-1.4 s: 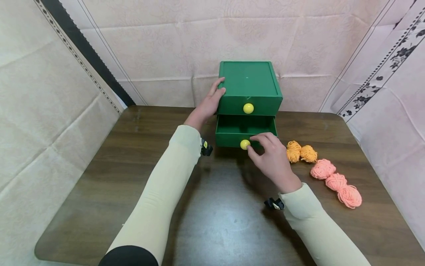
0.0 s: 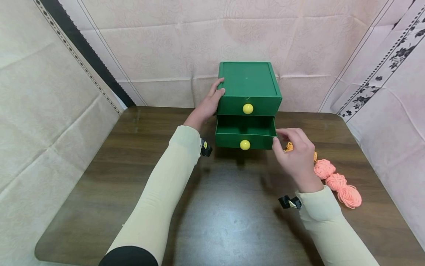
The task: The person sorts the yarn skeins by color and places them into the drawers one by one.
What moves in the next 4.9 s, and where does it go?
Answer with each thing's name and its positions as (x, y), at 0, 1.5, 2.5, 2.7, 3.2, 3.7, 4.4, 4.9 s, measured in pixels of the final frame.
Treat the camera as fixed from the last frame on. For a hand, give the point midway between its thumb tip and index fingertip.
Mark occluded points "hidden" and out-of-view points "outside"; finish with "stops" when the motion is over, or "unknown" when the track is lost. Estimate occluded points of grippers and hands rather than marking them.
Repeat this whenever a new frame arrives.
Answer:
orange yarn skein: (290, 148) (290, 148) (290, 148) (289, 150) (288, 148) (286, 149) (285, 144) (286, 139)
right hand: (274, 134) (287, 136) (285, 143) (286, 144) (285, 149) (282, 150) (282, 145) (284, 140)

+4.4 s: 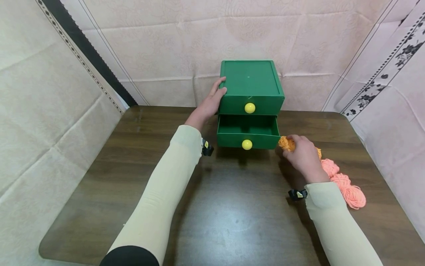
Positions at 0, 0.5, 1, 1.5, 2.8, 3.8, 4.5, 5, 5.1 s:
orange yarn skein: (288, 144) (288, 139) (290, 134) (292, 130) (279, 124) (266, 122) (264, 128) (261, 132) (261, 132)
right hand: (285, 145) (286, 140) (288, 134) (288, 128) (276, 123) (265, 123) (262, 125) (264, 125) (266, 125)

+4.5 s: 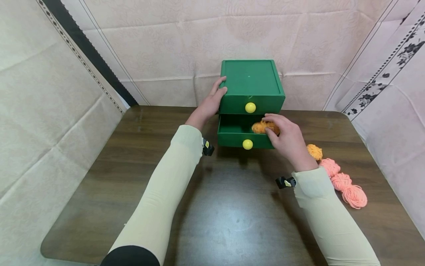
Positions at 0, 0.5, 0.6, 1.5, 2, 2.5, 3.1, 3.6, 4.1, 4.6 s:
right hand: (262, 125) (265, 125) (266, 124) (280, 123) (284, 125) (288, 128) (292, 132) (296, 134) (298, 135) (299, 139)

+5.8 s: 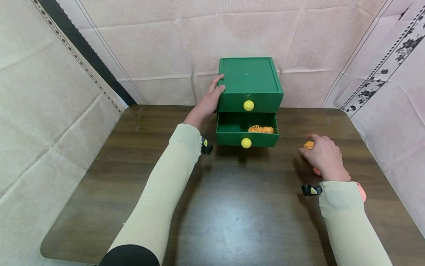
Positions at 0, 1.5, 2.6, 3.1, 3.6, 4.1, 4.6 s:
orange yarn skein: (309, 146) (304, 145) (294, 129) (290, 125) (278, 123) (266, 123) (255, 124)
right hand: (302, 144) (299, 144) (290, 130) (285, 126) (275, 125) (263, 126) (254, 125)

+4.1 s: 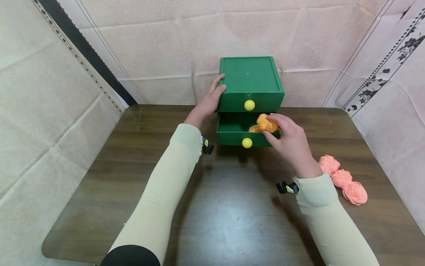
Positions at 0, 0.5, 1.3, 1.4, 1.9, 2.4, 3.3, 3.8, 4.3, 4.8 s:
green drawer with yellow knob: (248, 134) (248, 134) (248, 134) (248, 134) (248, 134) (247, 135) (248, 129) (248, 124) (248, 120) (248, 119)
orange yarn skein: (268, 123) (256, 124) (242, 126) (230, 125) (230, 125) (230, 125) (230, 125) (230, 125) hidden hidden
right hand: (264, 125) (255, 125) (251, 130) (251, 131) (247, 142) (244, 145) (243, 137) (243, 129) (243, 124) (243, 122)

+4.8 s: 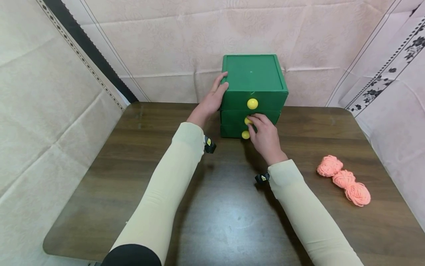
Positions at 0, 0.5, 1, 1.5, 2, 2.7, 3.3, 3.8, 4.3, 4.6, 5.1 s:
green drawer with yellow knob: (246, 132) (246, 132) (246, 132) (246, 132) (246, 132) (246, 132) (247, 135) (247, 138) (247, 139) stops
right hand: (246, 121) (246, 122) (250, 124) (248, 132) (244, 134) (242, 134) (242, 138) (242, 142) (243, 146) (243, 147) (243, 150)

